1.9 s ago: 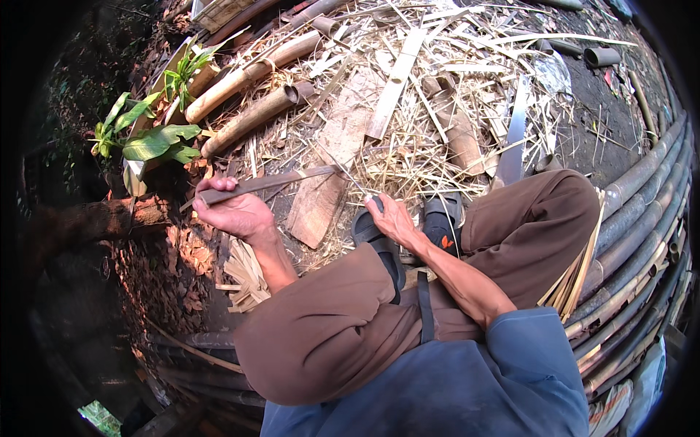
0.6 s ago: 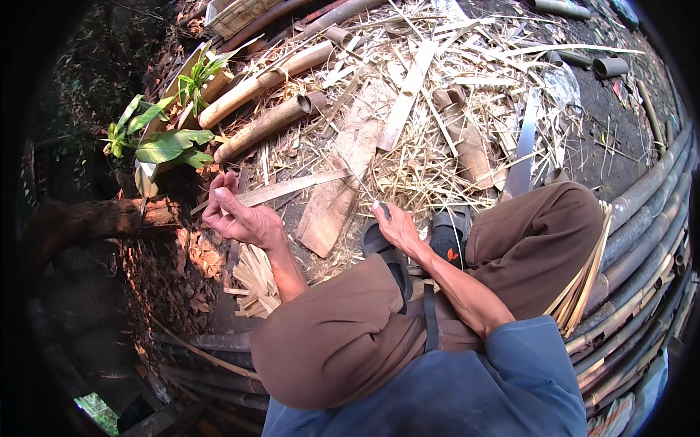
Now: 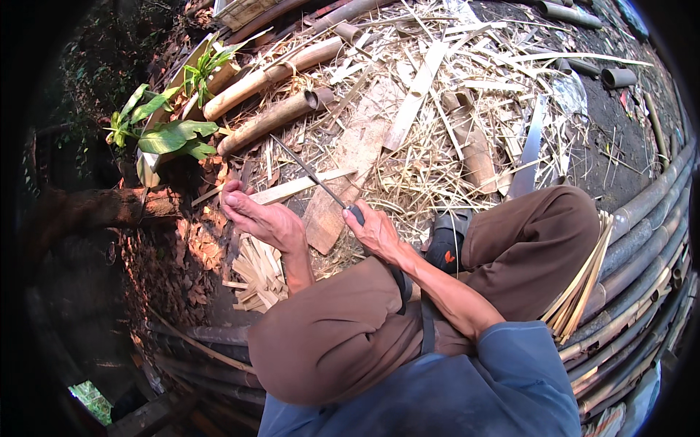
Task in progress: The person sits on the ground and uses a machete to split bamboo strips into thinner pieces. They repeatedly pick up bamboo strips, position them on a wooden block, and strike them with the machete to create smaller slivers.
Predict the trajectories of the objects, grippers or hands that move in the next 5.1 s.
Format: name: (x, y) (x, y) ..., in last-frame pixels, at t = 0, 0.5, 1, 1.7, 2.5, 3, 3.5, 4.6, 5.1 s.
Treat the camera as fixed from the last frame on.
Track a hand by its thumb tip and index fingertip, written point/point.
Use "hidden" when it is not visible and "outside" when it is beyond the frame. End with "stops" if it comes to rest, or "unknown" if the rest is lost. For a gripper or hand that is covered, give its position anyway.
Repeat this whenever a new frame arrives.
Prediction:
machete with black handle: (315, 179) (302, 195) (365, 183) (333, 181) (348, 180) (370, 178) (368, 178) (375, 184) (321, 179)
flat bamboo strip: (290, 188) (291, 193) (290, 189) (290, 197) (290, 191) (278, 181) (277, 177) (299, 190) (297, 185)
left hand: (221, 201)/(235, 183) (227, 203)/(235, 188) (217, 196)/(239, 188) (207, 212)/(240, 216) (204, 218)/(235, 224) (290, 175)/(270, 174) (291, 171)/(290, 166) (210, 197)/(239, 203) (221, 195)/(238, 200)
right hand: (342, 213)/(355, 212) (333, 220)/(343, 222) (378, 207)/(389, 212) (351, 208)/(363, 211) (367, 215)/(381, 218) (385, 204)/(389, 220) (381, 203)/(386, 220) (378, 212)/(386, 218) (345, 219)/(355, 219)

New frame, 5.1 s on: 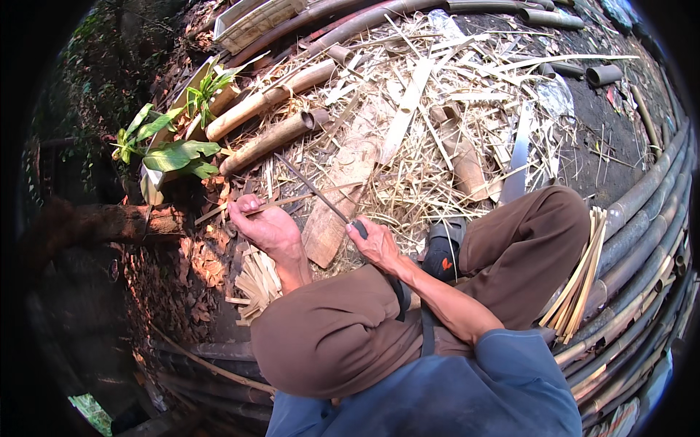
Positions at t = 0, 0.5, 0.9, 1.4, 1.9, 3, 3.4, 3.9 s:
machete with black handle: (318, 193) (366, 190) (298, 193) (326, 198) (335, 196) (356, 206) (365, 198) (356, 201)
flat bamboo strip: (295, 198) (301, 188) (302, 191) (296, 193) (291, 189) (294, 184) (286, 199) (281, 206)
left hand: (225, 207)/(241, 211) (227, 190)/(242, 189) (224, 192)/(249, 196) (217, 203)/(242, 206) (223, 193)/(242, 197) (228, 184)/(241, 185) (202, 216)/(227, 214) (207, 213)/(231, 220)
right hand: (341, 231)/(352, 231) (379, 214)/(387, 222) (337, 224)/(347, 227) (357, 225)/(367, 228) (352, 221)/(361, 227) (375, 225)/(382, 230) (380, 224)/(390, 232) (372, 226)/(383, 230)

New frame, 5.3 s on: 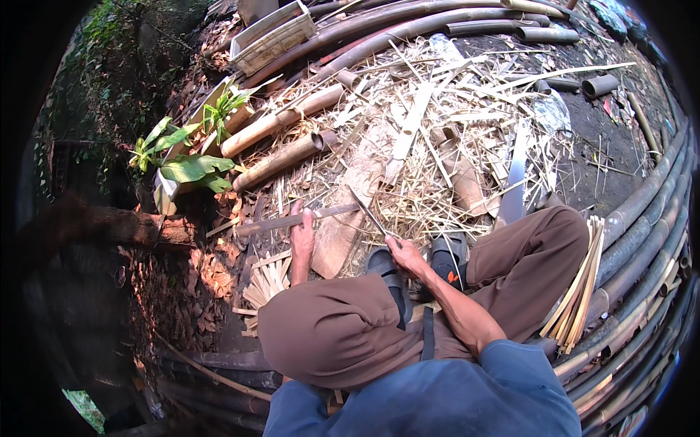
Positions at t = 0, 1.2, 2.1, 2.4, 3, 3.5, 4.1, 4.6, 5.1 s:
machete with black handle: (370, 215) (370, 227) (377, 221) (347, 170) (313, 163) (313, 178) (321, 172) (323, 170) (345, 168)
flat bamboo strip: (295, 220) (295, 219) (298, 216) (297, 195) (320, 190) (335, 193) (324, 195) (326, 191) (337, 187)
left hand: (291, 211)/(291, 207) (220, 220)/(243, 225) (228, 218)/(242, 212) (273, 173)/(272, 168) (307, 181)/(333, 190) (322, 187)/(343, 184) (145, 161)/(170, 119) (308, 58)/(309, 56) (340, 137)/(330, 121)
right hand: (382, 240)/(386, 252) (376, 244)/(386, 250) (390, 242)/(398, 250) (376, 213)/(386, 223) (362, 215)/(356, 187) (361, 226)/(352, 203) (370, 231)/(361, 197) (364, 219)/(355, 189) (353, 193)/(358, 169)

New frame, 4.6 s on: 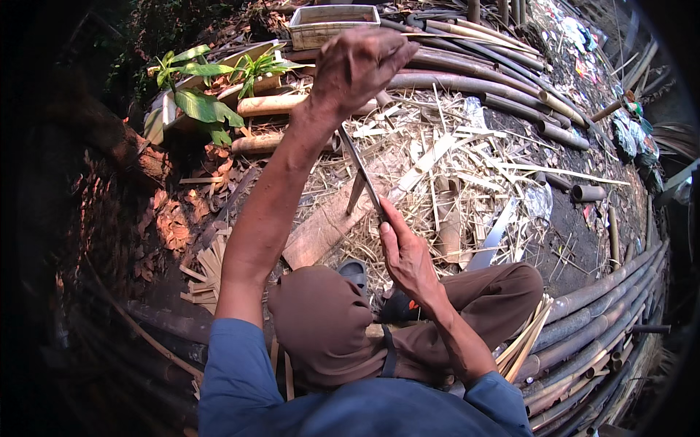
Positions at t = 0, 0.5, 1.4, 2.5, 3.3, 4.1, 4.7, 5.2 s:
machete with black handle: (362, 172) (375, 178) (402, 165) (388, 170) (352, 193) (356, 210) (348, 233) (364, 257)
flat bamboo strip: (357, 191) (362, 191) (396, 154) (392, 151) (356, 151) (326, 172) (309, 182) (299, 196)
thin tan bamboo strip: hidden hidden hidden (389, 145) (338, 145) (286, 180) (275, 196) (266, 201)
left hand: (407, 73)/(403, 70) (387, 150)/(383, 132) (423, 126)/(413, 123) (410, 129)/(400, 129) (393, 123)/(381, 116) (294, 147)/(294, 147) (274, 164)/(266, 155) (254, 185)/(252, 176)
right hand: (383, 229)/(382, 200) (375, 203)/(382, 183) (407, 191)/(408, 193) (387, 199)/(390, 202) (367, 228)/(368, 222) (360, 237)/(364, 246) (357, 258)/(362, 269) (370, 281)/(370, 294)

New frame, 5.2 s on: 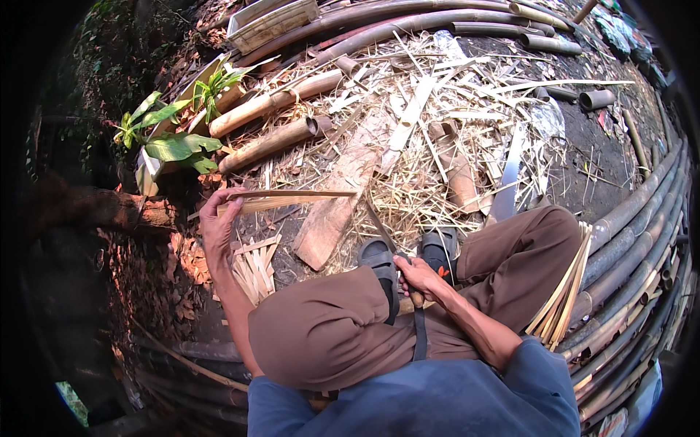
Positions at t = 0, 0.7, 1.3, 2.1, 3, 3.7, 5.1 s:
machete with black handle: (383, 233) (330, 222) (354, 221) (375, 213) (380, 210) hidden (371, 232)
flat bamboo strip: (291, 193) (294, 208) (300, 215) (293, 258) (296, 226) (298, 435) hidden
thin tan bamboo strip: (279, 203) (307, 227) (307, 227) (307, 227) (308, 227) (294, 429) hidden
left hand: (243, 199)/(239, 192) (257, 210)/(238, 202) (246, 219)/(261, 217) (275, 253)/(280, 252) (295, 219)/(293, 222) (291, 429)/(295, 431) (383, 176)/(382, 167)
right hand: (394, 256)/(399, 269) (359, 259)/(368, 252) (376, 250)/(385, 251) (393, 240)/(402, 250) (395, 242)/(403, 246) (408, 236)/(414, 237) (374, 257)/(384, 249)

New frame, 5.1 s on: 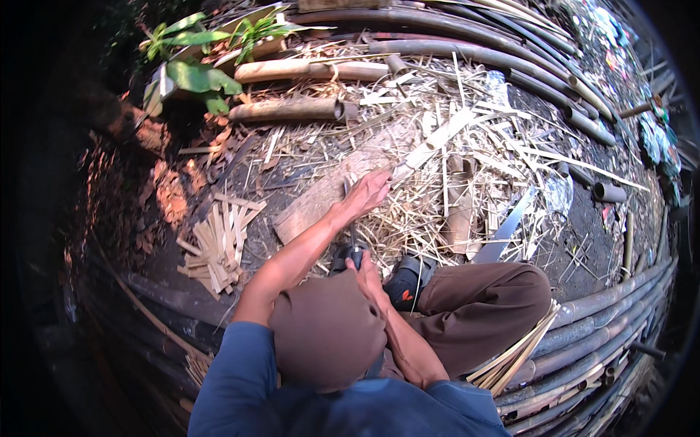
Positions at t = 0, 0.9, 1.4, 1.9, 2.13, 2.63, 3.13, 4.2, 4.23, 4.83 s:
machete with black handle: (353, 235) (417, 193) (358, 144) (338, 146) (333, 146) (331, 118) (368, 145) (309, 194) (295, 179) (317, 195)
wide curved bamboo slab: (432, 144) (327, 98) (329, 152) (340, 172) (334, 172) (338, 157) (356, 162) (442, 146) stops
left hand: (387, 186)/(390, 178) (325, 82)/(314, 73) (330, 156)/(327, 146) (346, 176)/(344, 167) (346, 180)/(345, 172) (344, 160)/(341, 149) (374, 140)/(357, 138) (226, 158)/(247, 174) stops
right hand: (348, 260)/(360, 255) (404, 234)/(407, 235) (386, 228)/(386, 201) (371, 210)/(361, 198) (356, 227)/(361, 202) (359, 212)/(368, 194) (375, 201)/(381, 206) (327, 240)/(335, 232) (319, 240)/(327, 231) (334, 236)/(340, 241)

